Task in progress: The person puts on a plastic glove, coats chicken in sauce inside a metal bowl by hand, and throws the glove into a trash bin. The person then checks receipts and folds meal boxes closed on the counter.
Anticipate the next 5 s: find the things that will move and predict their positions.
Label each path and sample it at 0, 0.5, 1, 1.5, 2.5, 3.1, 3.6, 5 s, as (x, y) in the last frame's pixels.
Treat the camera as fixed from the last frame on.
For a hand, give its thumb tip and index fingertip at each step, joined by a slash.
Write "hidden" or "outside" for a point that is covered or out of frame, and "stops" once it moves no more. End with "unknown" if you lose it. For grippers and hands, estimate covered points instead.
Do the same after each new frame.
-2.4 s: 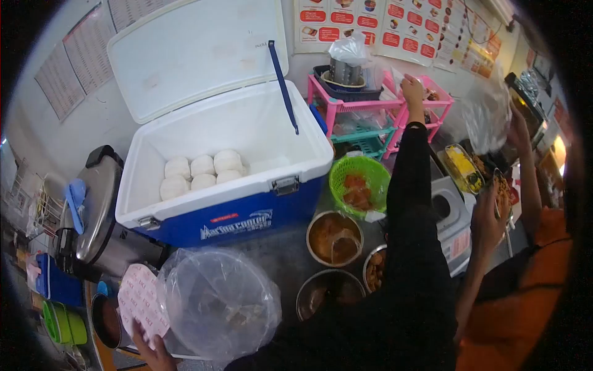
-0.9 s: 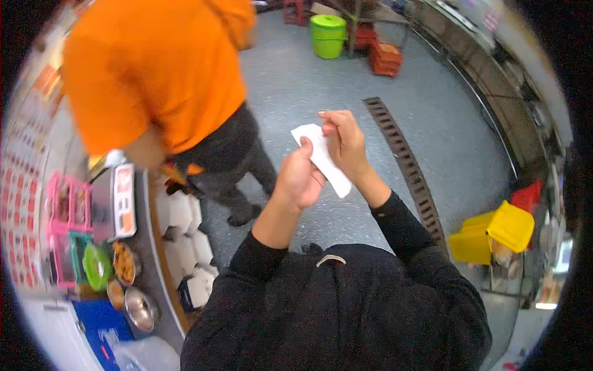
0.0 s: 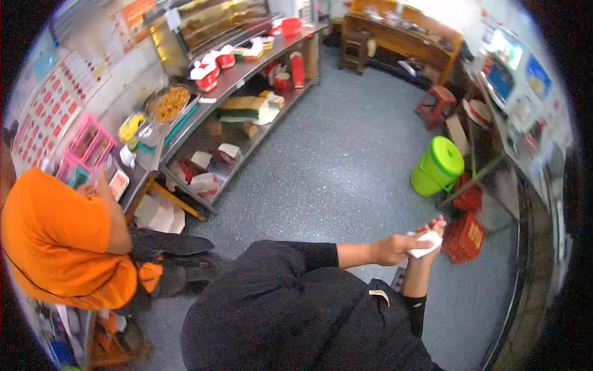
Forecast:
white paper napkin: (425, 244) (280, 107) (259, 62) (254, 45) (237, 45) (240, 48) (252, 34) (252, 54)
orange, green and white clamshell box of chicken bites: (266, 43) (266, 43) (266, 43) (266, 43) (266, 43) (266, 43) (258, 39) (257, 32)
left hand: (406, 251)/(431, 246) (270, 104)/(276, 106) (253, 62)/(248, 58) (234, 61)/(232, 61) (245, 52)/(244, 53) (247, 55)/(247, 56) (242, 52)/(241, 55) (249, 55)/(249, 55)
right hand: (443, 222)/(438, 216) (284, 87)/(276, 92) (255, 58)/(254, 59) (255, 43)/(255, 44) (240, 44)/(236, 44) (241, 47)/(241, 49) (248, 31)/(246, 34) (256, 52)/(251, 52)

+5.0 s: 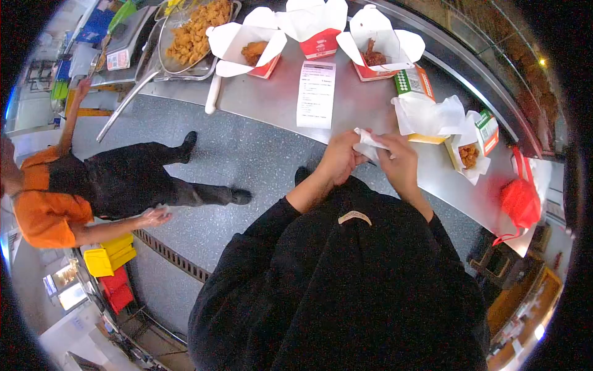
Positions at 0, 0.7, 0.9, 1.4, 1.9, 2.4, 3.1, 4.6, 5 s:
white paper napkin: (368, 143) (366, 149) (386, 130) (375, 74) (371, 76) (366, 62) (382, 39) hidden (491, 209)
red and white takeout pail with golden fried chicken: (250, 49) (250, 49) (250, 49) (250, 50) (253, 48) (255, 48) (242, 38) (501, 200) (502, 184)
left hand: (362, 135)/(369, 132) (351, 150)/(331, 113) (267, 112)/(244, 99) (278, 76)/(243, 59) (277, 66)/(243, 57) (280, 63)/(248, 57) (278, 56)/(249, 55) (351, 157)/(342, 146) (329, 149)/(307, 126)
right hand: (379, 153)/(376, 138) (375, 151)/(367, 139) (397, 131)/(389, 119) (376, 77)/(371, 56) (373, 79)/(367, 61) (358, 65)/(355, 46) (359, 39)/(359, 24) (490, 202)/(502, 202) (488, 197)/(501, 204)

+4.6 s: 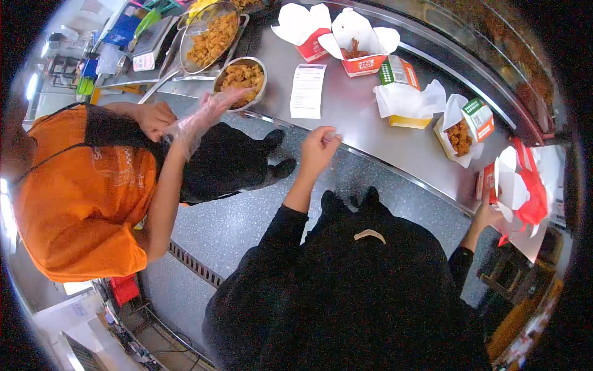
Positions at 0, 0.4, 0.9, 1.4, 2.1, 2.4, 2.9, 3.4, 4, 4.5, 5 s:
white paper napkin: hidden (493, 200) hidden hidden hidden hidden (425, 167) (367, 158) (381, 191) (383, 187) (468, 183)
red and white takeout pail with golden fried chicken: (500, 185) (502, 174) stops
left hand: (339, 139)/(331, 130) (320, 133)/(302, 116) (320, 125)/(302, 105) (305, 144)/(290, 125) (304, 143)/(291, 126) (306, 146)/(293, 130) (327, 151)/(319, 132) (366, 157)/(369, 144) (385, 173)/(392, 169) (371, 167)/(377, 165) (442, 153)/(433, 125)

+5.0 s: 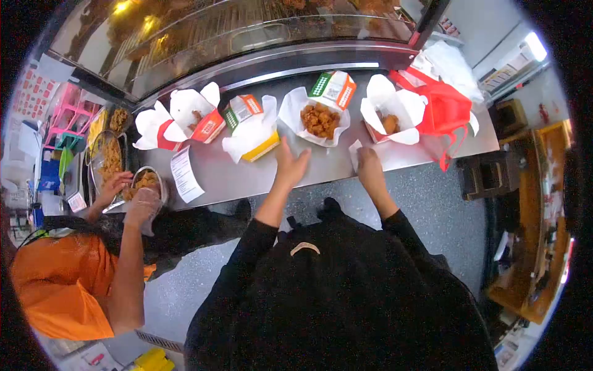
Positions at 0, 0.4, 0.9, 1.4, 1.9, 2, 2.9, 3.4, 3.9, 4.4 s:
white paper napkin: (355, 154) (372, 154) hidden hidden hidden hidden (368, 145) stops
orange, green and white clamshell box of chicken bites: (322, 112) (327, 111) (326, 113) (324, 111) (324, 117) (324, 120) (319, 138) (315, 130) (318, 130) (318, 143)
left hand: (308, 150)/(286, 134) (313, 125)/(311, 111) (323, 123)/(310, 100) (326, 132)/(321, 101) (315, 111)/(298, 88) (314, 97)/(291, 81) (306, 133)/(288, 114) (309, 117)/(283, 99) (306, 125)/(286, 102) (288, 143)/(289, 124)
right hand: (357, 159)/(358, 150) (336, 130)/(344, 125) (343, 126)/(349, 117) (335, 127)/(333, 121) (346, 141)/(337, 129) (344, 141)/(334, 128) (339, 133)/(346, 125) (334, 136)/(329, 122) (323, 116)/(339, 105) (343, 128)/(336, 112)

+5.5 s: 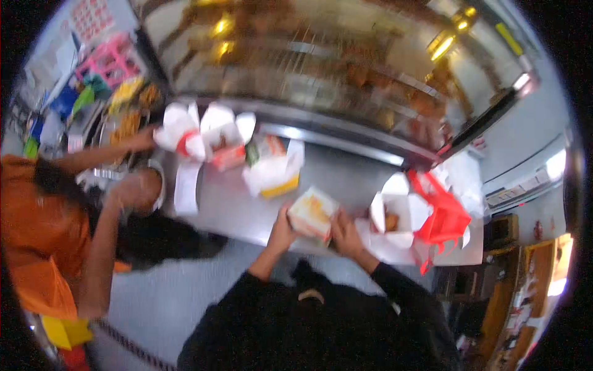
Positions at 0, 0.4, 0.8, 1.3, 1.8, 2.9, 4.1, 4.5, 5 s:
left hand: (305, 229)/(289, 202) (299, 223)/(282, 206) (317, 233)/(311, 226) (314, 241)/(307, 229) (319, 225)/(324, 194) (319, 233)/(320, 194) (321, 232)/(319, 195) (322, 232)/(317, 196) (300, 227)/(303, 197)
right hand: (333, 221)/(337, 211) (334, 230)/(327, 216) (327, 230)/(321, 212) (332, 229)/(321, 218) (324, 214)/(338, 198) (333, 204)/(334, 189) (332, 202)/(331, 187) (338, 220)/(340, 202) (337, 231)/(339, 216)

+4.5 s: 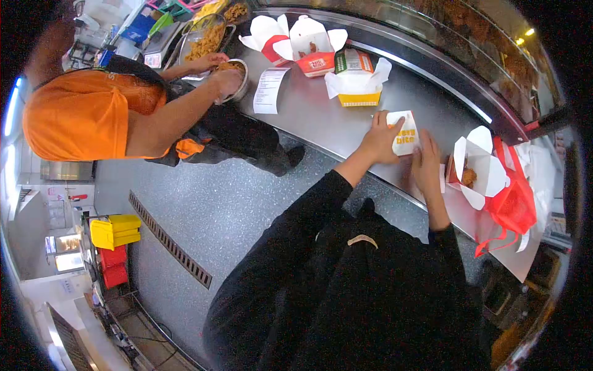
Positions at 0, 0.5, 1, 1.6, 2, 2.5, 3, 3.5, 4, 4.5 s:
orange, green and white clamshell box of chicken bites: (399, 133) (387, 135) (383, 132) (399, 146) (394, 142) (383, 134) (458, 181) stops
left hand: (398, 159)/(402, 119) (378, 145)/(387, 118) (376, 144)/(395, 122) (405, 163)/(407, 130) (407, 158)/(395, 128) (384, 148)/(379, 120) (545, 239)/(538, 237) (541, 241)/(539, 240) (539, 242)/(537, 240) (535, 237)/(534, 233)
right hand: (417, 150)/(423, 131) (413, 166)/(419, 149) (425, 221)/(434, 209) (521, 266)/(526, 263) (525, 241)/(529, 235) (526, 243)/(528, 239) (533, 253)/(536, 248) (535, 255)/(536, 249) (530, 252)/(533, 246) (532, 251)/(533, 250)

